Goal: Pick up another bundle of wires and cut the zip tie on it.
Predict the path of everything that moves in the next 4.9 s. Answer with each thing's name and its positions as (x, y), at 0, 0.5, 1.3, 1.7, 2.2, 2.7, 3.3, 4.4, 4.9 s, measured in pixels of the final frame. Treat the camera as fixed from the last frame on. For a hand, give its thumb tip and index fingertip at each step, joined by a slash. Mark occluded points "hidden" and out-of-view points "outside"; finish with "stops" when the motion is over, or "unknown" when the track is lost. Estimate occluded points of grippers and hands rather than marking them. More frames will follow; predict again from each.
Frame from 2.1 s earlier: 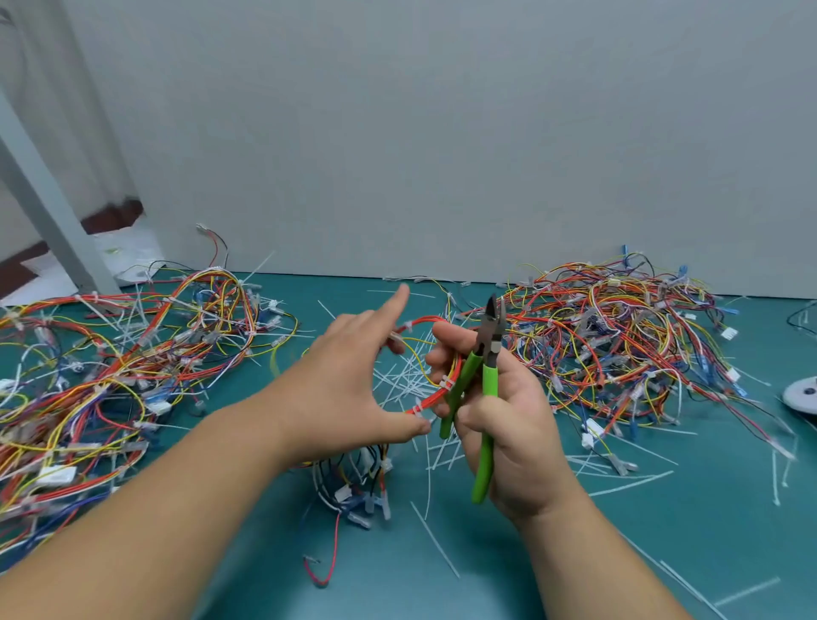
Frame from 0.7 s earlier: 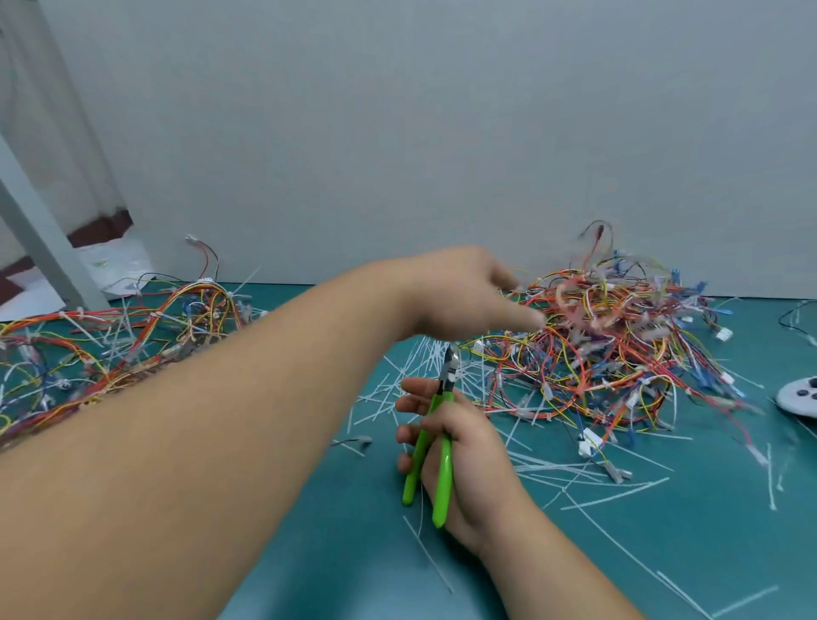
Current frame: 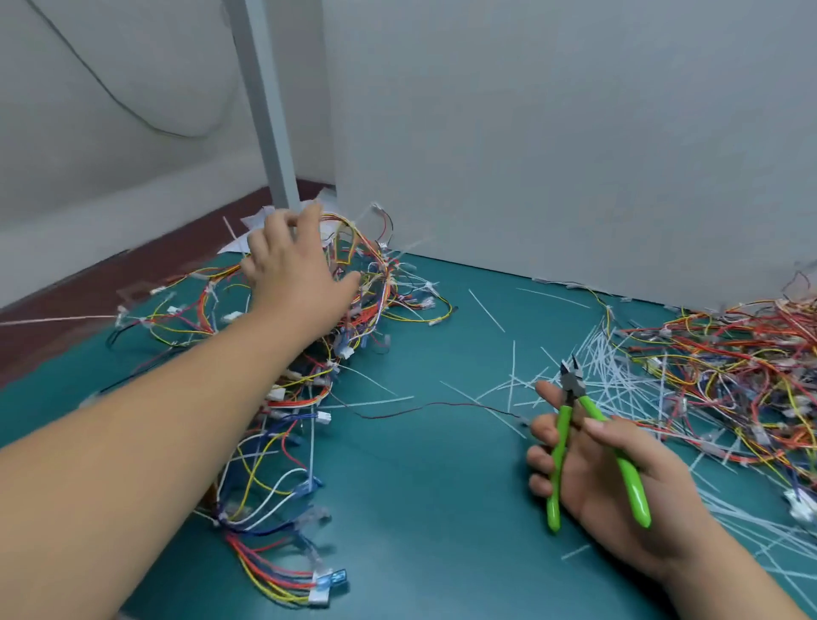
green-handled wire cutters: (582, 422) (580, 419) (581, 422) (581, 422) (613, 414) (628, 408) (669, 397) (657, 404) (624, 429)
multicolored wire harness: (357, 262) (380, 280) (454, 239) (537, 188) (659, 122) (609, 332) (605, 326) (648, 317) (631, 335)
left hand: (359, 273)/(314, 207) (368, 268)/(356, 277) (449, 148)/(451, 189) (505, 74)/(523, 109) outside/(682, 19) (614, 292)/(609, 334) (532, 448)/(505, 377) (558, 368)/(565, 328) (596, 427)/(556, 395)
right hand: (592, 441)/(527, 386) (589, 443)/(523, 385) (581, 446)/(522, 382) (569, 446)/(521, 381) (603, 435)/(562, 353) (603, 437)/(581, 359) (636, 419)/(626, 344) (631, 424)/(610, 340) (573, 408)/(596, 378)

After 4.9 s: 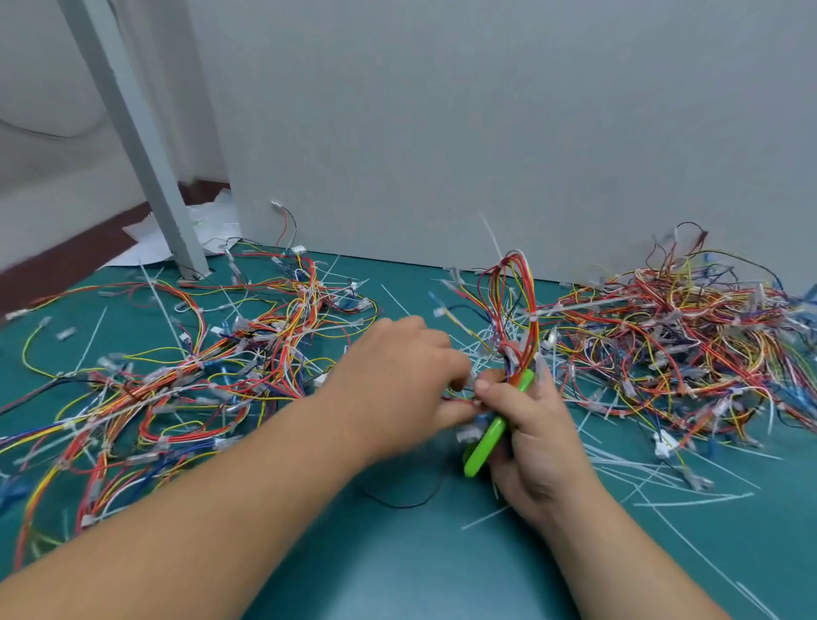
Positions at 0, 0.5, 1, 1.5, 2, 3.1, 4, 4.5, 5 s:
green-handled wire cutters: (513, 403) (577, 389) (583, 387) (601, 381) (556, 387) (522, 381) (505, 394) (526, 382) (528, 381)
multicolored wire harness: (511, 313) (620, 322) (636, 339) (664, 347) (600, 315) (480, 287) (494, 295) (490, 288) (480, 307)
left hand: (488, 405)/(455, 379) (400, 420)/(380, 397) (333, 352)/(314, 352) (373, 387)/(346, 374) (427, 255)/(425, 275) (436, 273)/(466, 300) (469, 310)/(491, 295) (456, 320)/(463, 334) (472, 363)/(476, 364)
right hand: (466, 390)/(488, 358) (559, 348)/(584, 331) (575, 345)/(593, 337) (602, 335)/(602, 333) (528, 359)/(568, 330) (480, 391)/(499, 327) (474, 419)/(463, 334) (497, 406)/(488, 315) (504, 399)/(490, 318)

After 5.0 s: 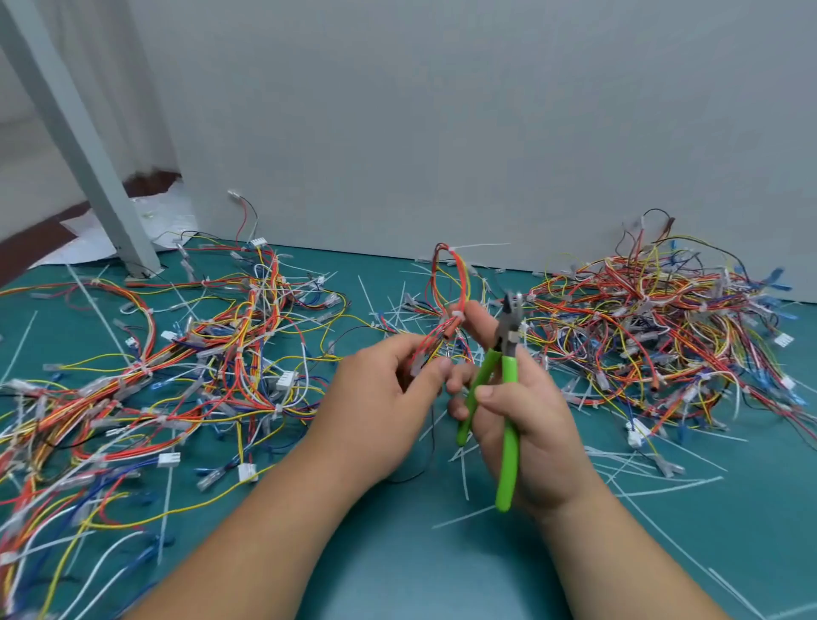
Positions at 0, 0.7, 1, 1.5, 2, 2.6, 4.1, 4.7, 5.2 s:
green-handled wire cutters: (498, 377) (502, 365) (508, 366) (464, 385) (468, 389) (452, 381) (498, 358) (435, 402) (434, 397)
multicolored wire harness: (447, 300) (431, 302) (447, 316) (433, 313) (416, 310) (401, 310) (426, 313) (403, 304) (407, 305)
left hand: (440, 359)/(445, 360) (412, 324)/(426, 346) (433, 379)/(443, 385) (445, 371)/(453, 348) (396, 334)/(408, 346) (395, 322)/(404, 314) (429, 345)/(436, 351) (400, 319)/(404, 317) (402, 319)/(408, 321)
right hand: (473, 397)/(458, 312) (481, 372)/(437, 328) (498, 369)/(452, 316) (438, 411)/(422, 332) (455, 377)/(419, 355) (444, 380)/(411, 360) (496, 364)/(452, 321) (427, 386)/(391, 394) (426, 383)/(392, 391)

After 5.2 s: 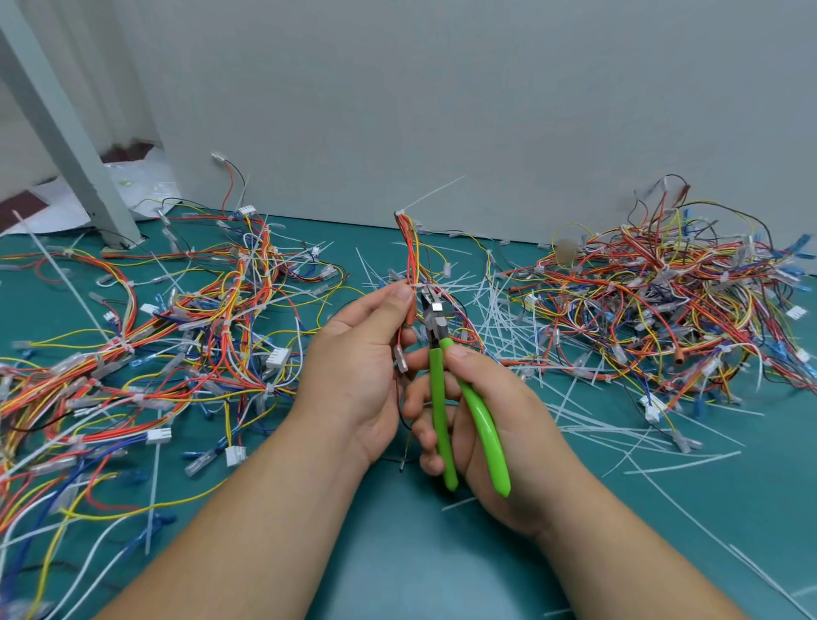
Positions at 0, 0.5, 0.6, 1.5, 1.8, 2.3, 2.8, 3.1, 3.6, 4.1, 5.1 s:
green-handled wire cutters: (448, 371) (446, 368) (444, 368) (478, 346) (538, 322) (570, 313) (601, 314) (605, 313) (587, 314) (523, 339) (511, 351)
multicolored wire harness: (415, 272) (418, 273) (417, 273) (435, 271) (455, 268) (470, 267) (482, 269) (481, 269) (473, 266) (451, 273) (450, 294)
left hand: (409, 288)/(416, 289) (416, 291)/(427, 294) (416, 291)/(427, 296) (428, 290)/(455, 299) (451, 304)/(484, 318) (477, 340)/(491, 359) (426, 308)/(452, 294) (425, 313)/(434, 295) (426, 301)/(431, 296) (468, 336)/(470, 331) (422, 276)/(444, 305)
right hand: (440, 356)/(401, 365) (431, 356)/(405, 364) (429, 358)/(403, 366) (468, 350)/(426, 313) (538, 305)/(479, 277) (578, 292)/(525, 268) (612, 286)/(556, 266) (619, 286)/(560, 267) (600, 293)/(539, 264) (534, 328)/(463, 288) (508, 357)/(453, 299)

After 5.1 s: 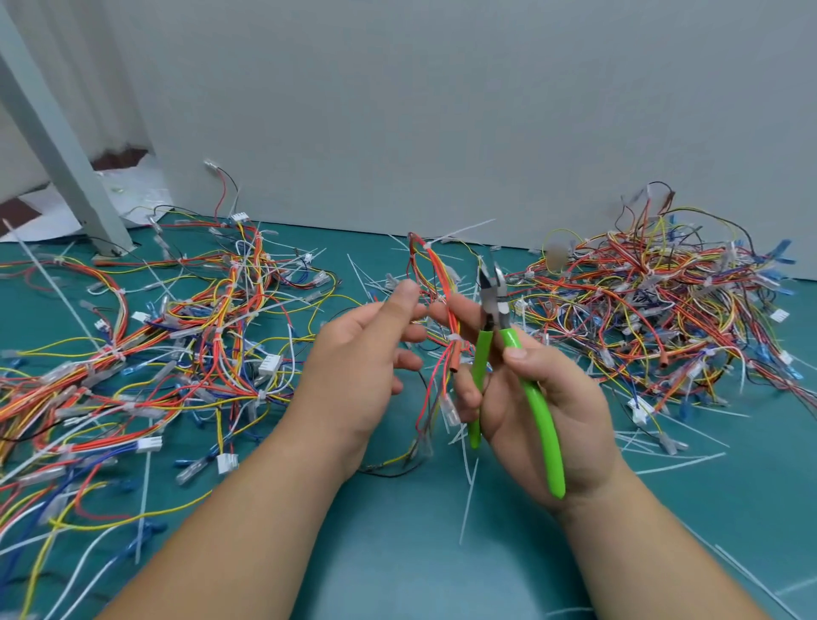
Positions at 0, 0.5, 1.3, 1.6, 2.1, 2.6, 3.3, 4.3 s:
green-handled wire cutters: (499, 357) (481, 370) (497, 357) (480, 365) (468, 345) (457, 353) stops
multicolored wire harness: (439, 300) (410, 323) (446, 329) (415, 329) (401, 307) (404, 301) (413, 299) (421, 300)
left hand: (410, 283)/(434, 311) (417, 315)/(414, 319) (466, 382)/(461, 368) (425, 322)/(428, 342) (419, 303)/(422, 313) (417, 309)/(425, 302) (427, 314)/(445, 314) (432, 322)/(441, 305)
right hand: (495, 362)/(442, 305) (474, 376)/(427, 329) (485, 359)/(449, 318) (467, 367)/(433, 312) (435, 381)/(437, 337) (446, 368)/(417, 351) (450, 376)/(414, 351) (439, 368)/(414, 330)

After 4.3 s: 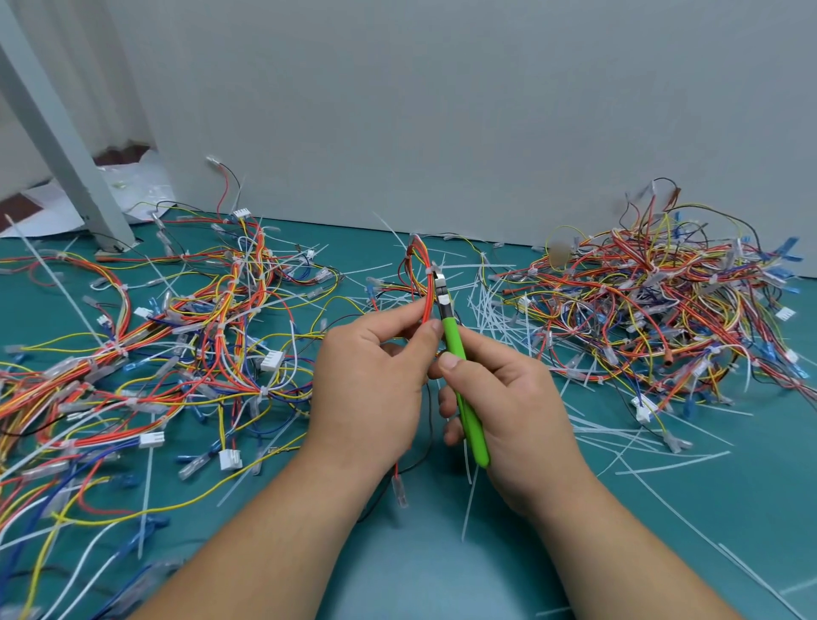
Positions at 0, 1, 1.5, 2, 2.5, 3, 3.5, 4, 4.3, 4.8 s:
green-handled wire cutters: (454, 350) (475, 332) (515, 317) (445, 368) (475, 345) (474, 341) (475, 337) (477, 344) (476, 346) (511, 332)
multicolored wire harness: (424, 297) (424, 296) (463, 312) (414, 352) (400, 304) (418, 290) (426, 287) (433, 290) (432, 293) (455, 300)
left hand: (435, 319)/(444, 301) (435, 318)/(434, 296) (470, 364)/(478, 355) (406, 295)/(431, 320) (382, 283)/(402, 316) (413, 295)/(430, 296) (423, 312)/(428, 282) (428, 322)/(435, 289) (427, 323)/(432, 295) (459, 353)/(473, 322)
right hand: (442, 365)/(417, 327) (452, 350)/(436, 332) (507, 334)/(471, 301) (435, 403)/(402, 350) (459, 370)/(438, 323) (444, 360)/(452, 313) (446, 371)/(468, 301) (451, 371)/(460, 361) (456, 371)/(467, 367) (492, 342)/(470, 316)

